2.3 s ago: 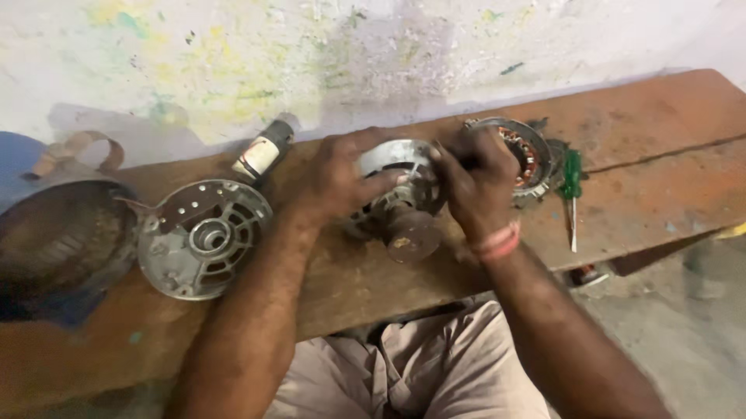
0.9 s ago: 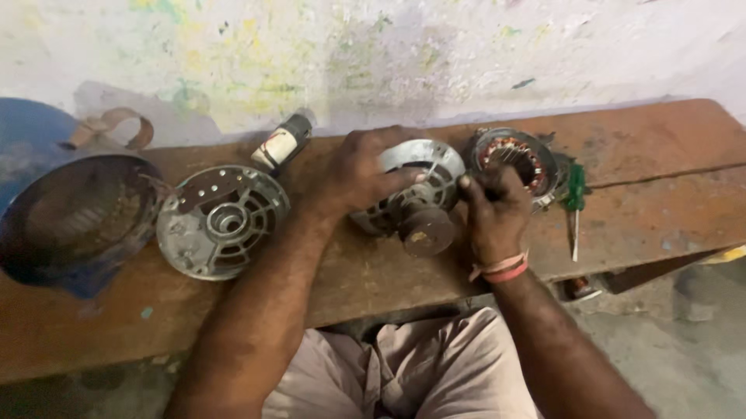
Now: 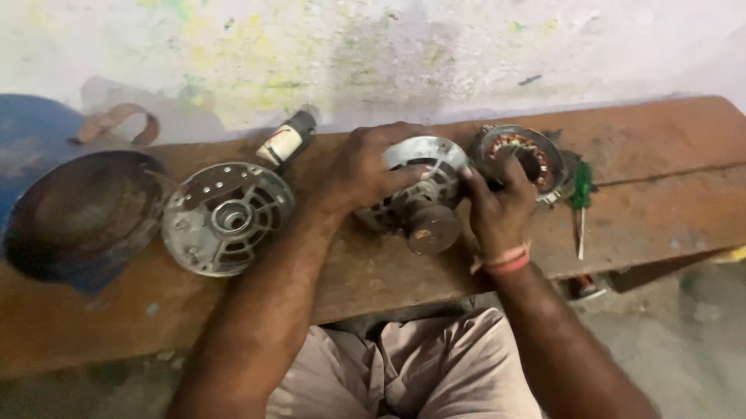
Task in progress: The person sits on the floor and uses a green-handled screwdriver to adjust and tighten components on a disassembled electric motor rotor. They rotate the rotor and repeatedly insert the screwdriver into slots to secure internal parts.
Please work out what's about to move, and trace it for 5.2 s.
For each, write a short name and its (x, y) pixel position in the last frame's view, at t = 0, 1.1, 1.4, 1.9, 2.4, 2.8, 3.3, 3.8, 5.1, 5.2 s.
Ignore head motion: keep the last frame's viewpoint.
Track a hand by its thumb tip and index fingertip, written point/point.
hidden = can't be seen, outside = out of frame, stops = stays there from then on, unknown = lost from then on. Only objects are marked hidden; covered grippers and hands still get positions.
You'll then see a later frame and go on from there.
small green sandpaper piece: hidden hidden (430, 137) hidden hidden hidden (433, 144) hidden (436, 131) (442, 123)
right hand: (461, 169)/(474, 173) (433, 152)/(453, 155) (430, 135)/(453, 145) (433, 145)/(452, 150) (437, 144)/(455, 148) (437, 142)/(459, 150) (435, 143)/(459, 155) (434, 143)/(459, 153) (437, 130)/(458, 139) (448, 119)/(461, 126)

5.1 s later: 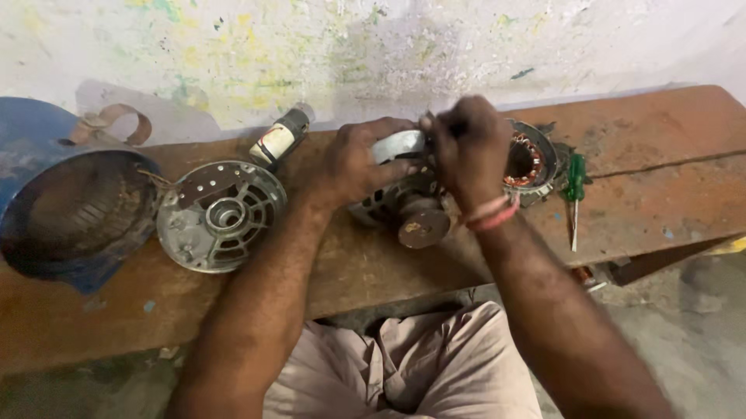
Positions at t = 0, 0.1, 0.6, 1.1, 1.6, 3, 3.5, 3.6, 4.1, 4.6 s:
small green sandpaper piece: (424, 125) (429, 116) (456, 210) (388, 156) (367, 156) (398, 128) (401, 127) (389, 128) hidden hidden
left hand: (415, 171)/(421, 126) (415, 172)/(418, 126) (442, 225)/(430, 193) (384, 167)/(389, 137) (388, 149)/(381, 142) (411, 135)/(405, 112) (406, 133)/(401, 115) (405, 141)/(395, 126) (358, 177)/(346, 172) (386, 139)/(372, 129)
right hand: (425, 123)/(446, 131) (435, 112)/(449, 118) (472, 229)/(492, 217) (457, 81)/(435, 92) (436, 129)/(404, 132) (428, 137)/(409, 142) (425, 138)/(404, 144) (426, 138)/(403, 137) (428, 141)/(408, 145) (429, 135)/(409, 136)

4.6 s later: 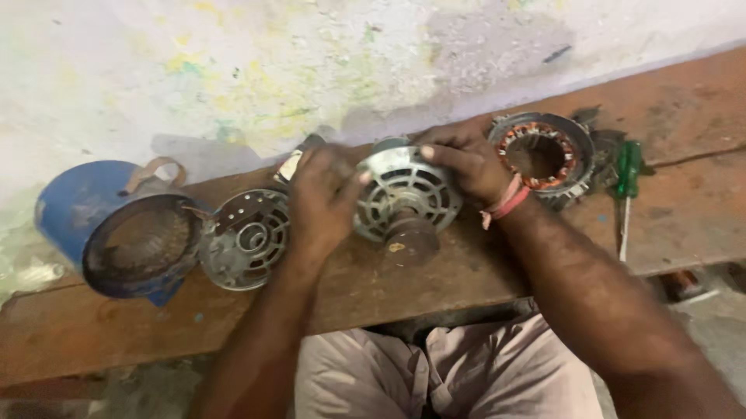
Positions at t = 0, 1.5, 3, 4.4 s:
small green sandpaper piece: hidden hidden (415, 127) (453, 110)
left hand: (375, 162)/(363, 155) (371, 174)/(359, 179) (435, 125)/(425, 126) (409, 192)/(403, 151)
right hand: (429, 150)/(414, 152) (425, 153)/(415, 162) (456, 139)/(434, 111) (461, 128)/(461, 80)

